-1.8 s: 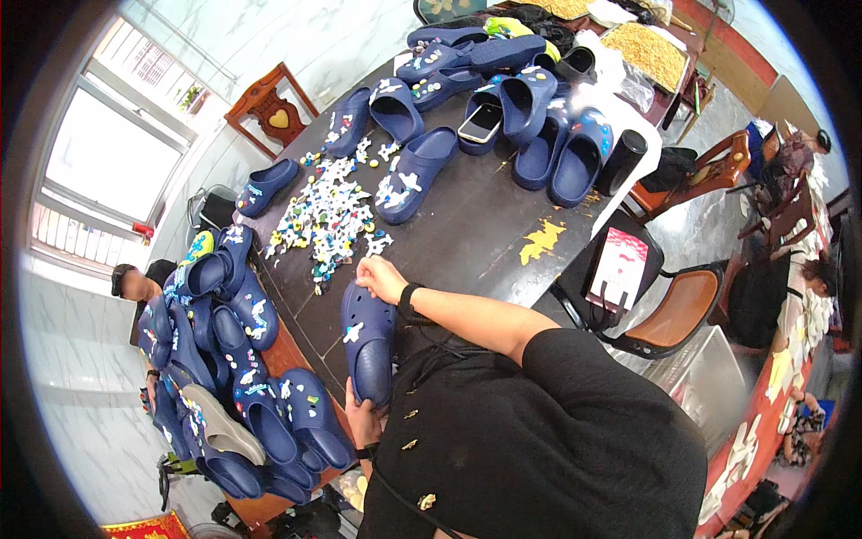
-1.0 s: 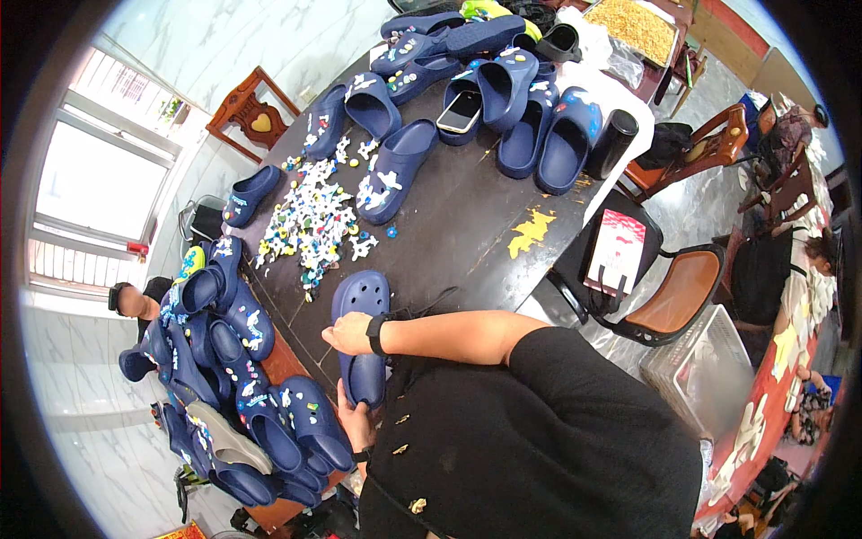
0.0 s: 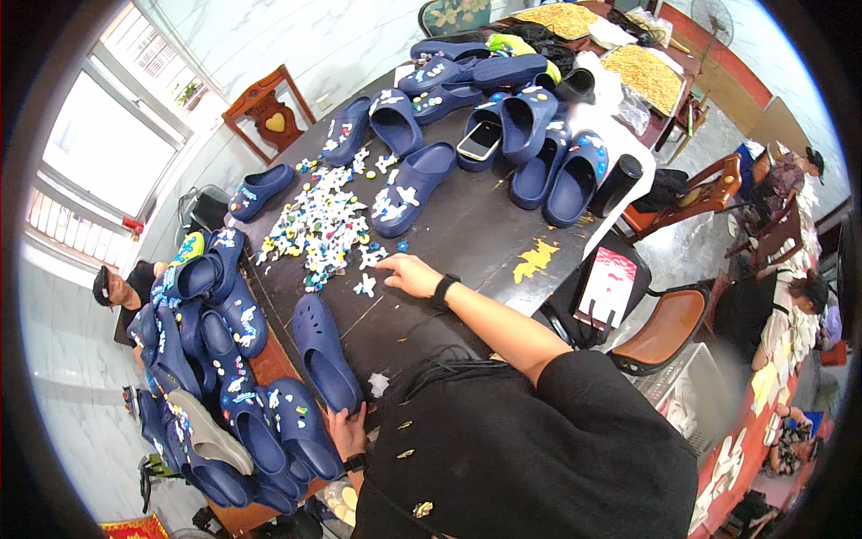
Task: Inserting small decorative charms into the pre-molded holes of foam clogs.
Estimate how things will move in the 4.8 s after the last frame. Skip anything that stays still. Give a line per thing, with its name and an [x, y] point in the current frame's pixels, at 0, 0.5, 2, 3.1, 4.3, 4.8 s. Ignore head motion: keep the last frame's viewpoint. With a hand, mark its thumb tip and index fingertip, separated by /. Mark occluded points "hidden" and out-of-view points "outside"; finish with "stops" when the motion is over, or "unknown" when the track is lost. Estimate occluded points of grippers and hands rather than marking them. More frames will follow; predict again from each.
pink gift bag: [606, 287] [609, 287] [621, 290] [630, 306] [617, 303] [617, 303]
left hand: [346, 412]/[330, 395] [338, 410]/[329, 402] [325, 374]/[323, 366] [332, 385]/[331, 376] [330, 349]/[328, 342] [337, 360]/[336, 352]
right hand: [389, 281]/[379, 264] [618, 289]/[622, 284] [642, 291]/[645, 288] [617, 318]/[637, 309] [822, 347]/[830, 366] [790, 308]/[791, 296]

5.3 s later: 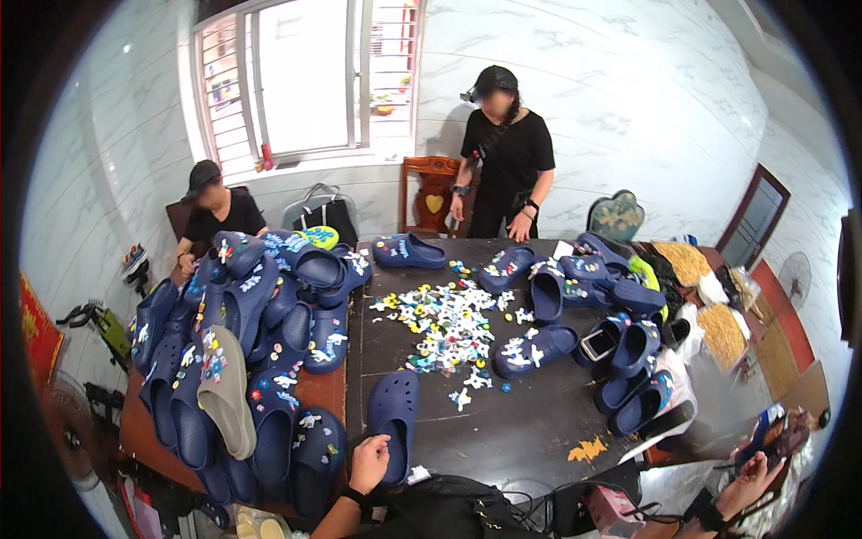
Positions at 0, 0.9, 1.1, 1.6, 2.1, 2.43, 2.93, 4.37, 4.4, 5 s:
left hand: [384, 448]/[387, 438] [379, 453]/[369, 434] [378, 454]/[367, 438] [374, 451]/[365, 443] [374, 449]/[365, 442] [374, 449]/[366, 442] [369, 448]/[361, 440] [374, 452]/[365, 445] stops
right hand: [764, 457]/[778, 455] [505, 441]/[511, 415] [512, 450]/[522, 427] [510, 446]/[521, 423] [509, 446]/[520, 423] [508, 446]/[519, 423] [504, 443]/[517, 423] [508, 448]/[519, 426] [508, 448]/[519, 425] [513, 445]/[522, 419]

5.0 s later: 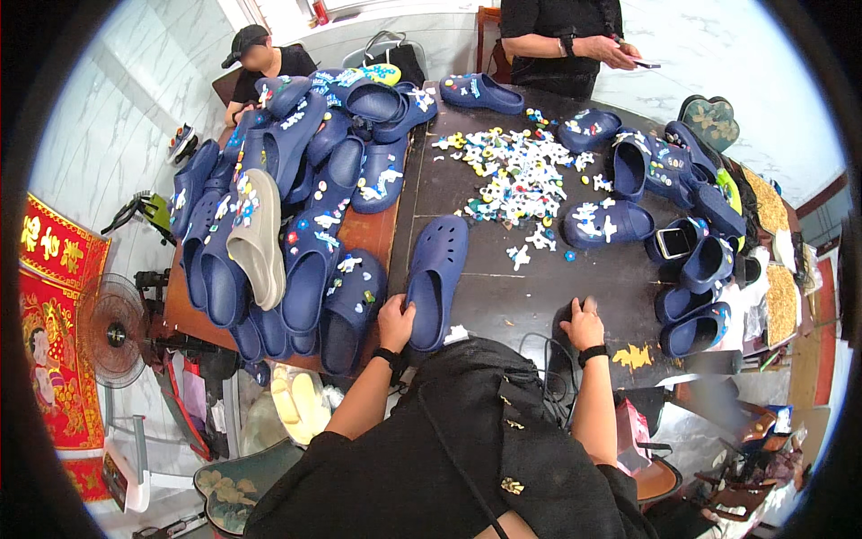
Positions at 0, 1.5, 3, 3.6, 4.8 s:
large white figure charm: [519, 255] [521, 259] [470, 227] [461, 242] [456, 252]
left hand: [412, 305]/[406, 298] [428, 310]/[433, 304] [461, 279]/[477, 259] [450, 279]/[459, 269] [452, 261]/[460, 253]
right hand: [562, 326]/[577, 299] [527, 268]/[529, 251] [475, 230]/[476, 220] [460, 246]/[465, 240] [455, 257]/[465, 245]

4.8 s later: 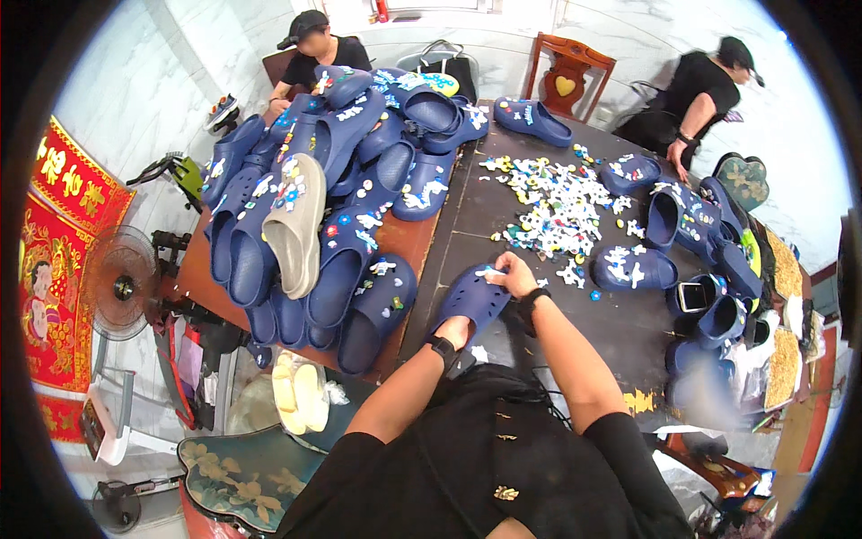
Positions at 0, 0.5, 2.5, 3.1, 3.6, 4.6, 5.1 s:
large white figure charm: [489, 274] [517, 302] stops
small white charm: hidden hidden [577, 301] [544, 298] [501, 317] [529, 320] [531, 332]
left hand: [486, 282]/[494, 275] [507, 297]/[516, 286] [481, 291]/[494, 282] [484, 290]/[497, 281] [483, 295]/[495, 287] [482, 301]/[491, 289] [470, 311]/[480, 302]
right hand: [487, 278]/[499, 268] [602, 305]/[584, 309] [568, 292]/[568, 284] [544, 289]/[548, 283] [507, 300]/[507, 297] [504, 303]/[502, 300] [544, 309]/[541, 294]

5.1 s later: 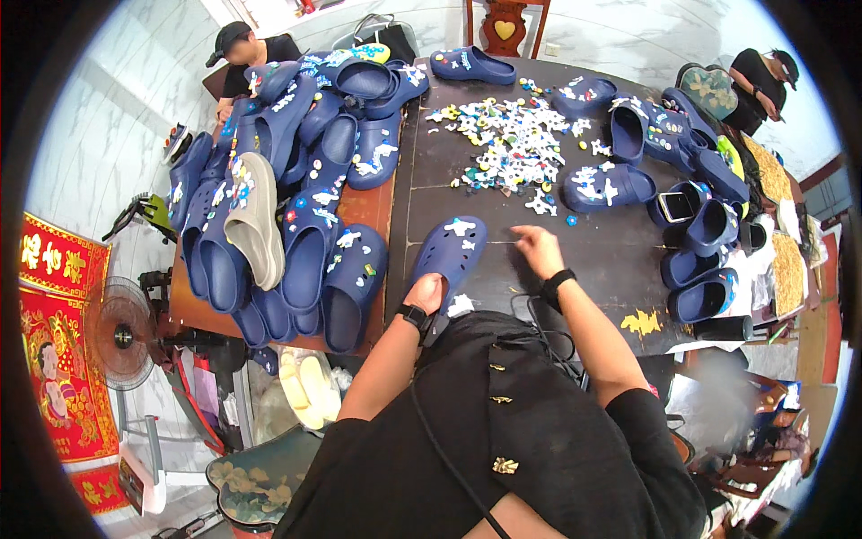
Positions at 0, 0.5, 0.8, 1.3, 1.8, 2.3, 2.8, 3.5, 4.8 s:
navy foam clog: [446, 261] [450, 269] [457, 259] [463, 250] [464, 248] [462, 249] [463, 248] [467, 250] [459, 258]
small white and blue charm: hidden hidden [543, 211] [489, 252] [485, 254] [480, 256] [476, 255] [483, 271] [483, 271]
left hand: [445, 263]/[454, 252] [440, 272]/[457, 273] [451, 255]/[468, 252] [465, 246]/[467, 253] [464, 244]/[466, 251] [463, 245]/[468, 250] [463, 244]/[473, 246] [468, 254]/[476, 249] [472, 257]/[474, 249]
right hand: [519, 244]/[513, 230] [557, 210]/[563, 209] [551, 210]/[554, 206] [492, 247]/[494, 246] [494, 292]/[493, 282] [498, 242]/[500, 246] [486, 249]/[494, 259] [549, 208]/[547, 198] [462, 239]/[463, 232]

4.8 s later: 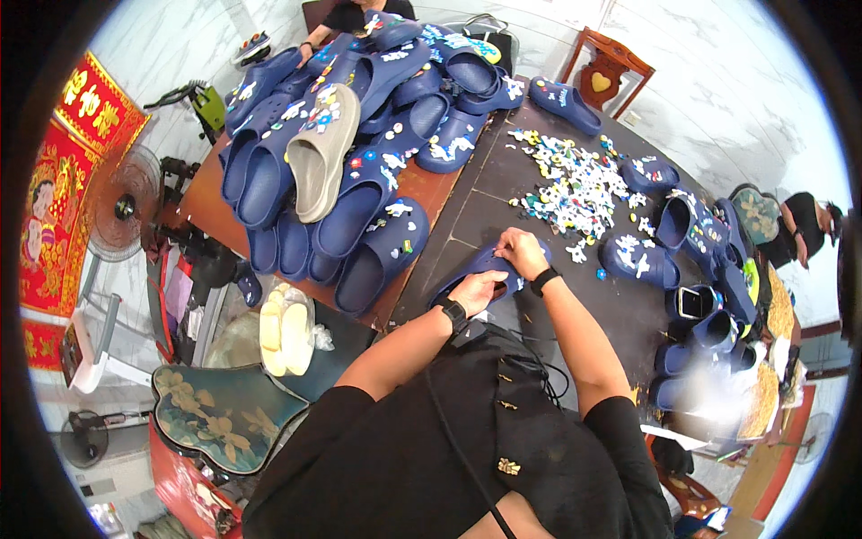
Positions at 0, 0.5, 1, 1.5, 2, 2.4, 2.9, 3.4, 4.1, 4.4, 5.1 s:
small oval charm: hidden hidden hidden hidden [588, 235] [508, 260] [490, 269] stops
left hand: [503, 273]/[507, 267] [501, 272]/[505, 265] [500, 277]/[505, 272] [498, 278]/[500, 277] [494, 284]/[498, 280] [493, 283]/[498, 279] [496, 281]/[499, 277] [494, 277]/[497, 271] [491, 270]/[499, 271] [470, 293]/[481, 289] [447, 284]/[446, 263]
right hand: [499, 253]/[503, 247] [509, 254]/[500, 249] [575, 250]/[570, 243] [582, 254]/[582, 244] [582, 247]/[585, 234] [512, 261]/[513, 253] [498, 273]/[496, 269] [502, 270]/[493, 265] [535, 275]/[525, 254] [584, 311]/[583, 301] [569, 327]/[571, 325]

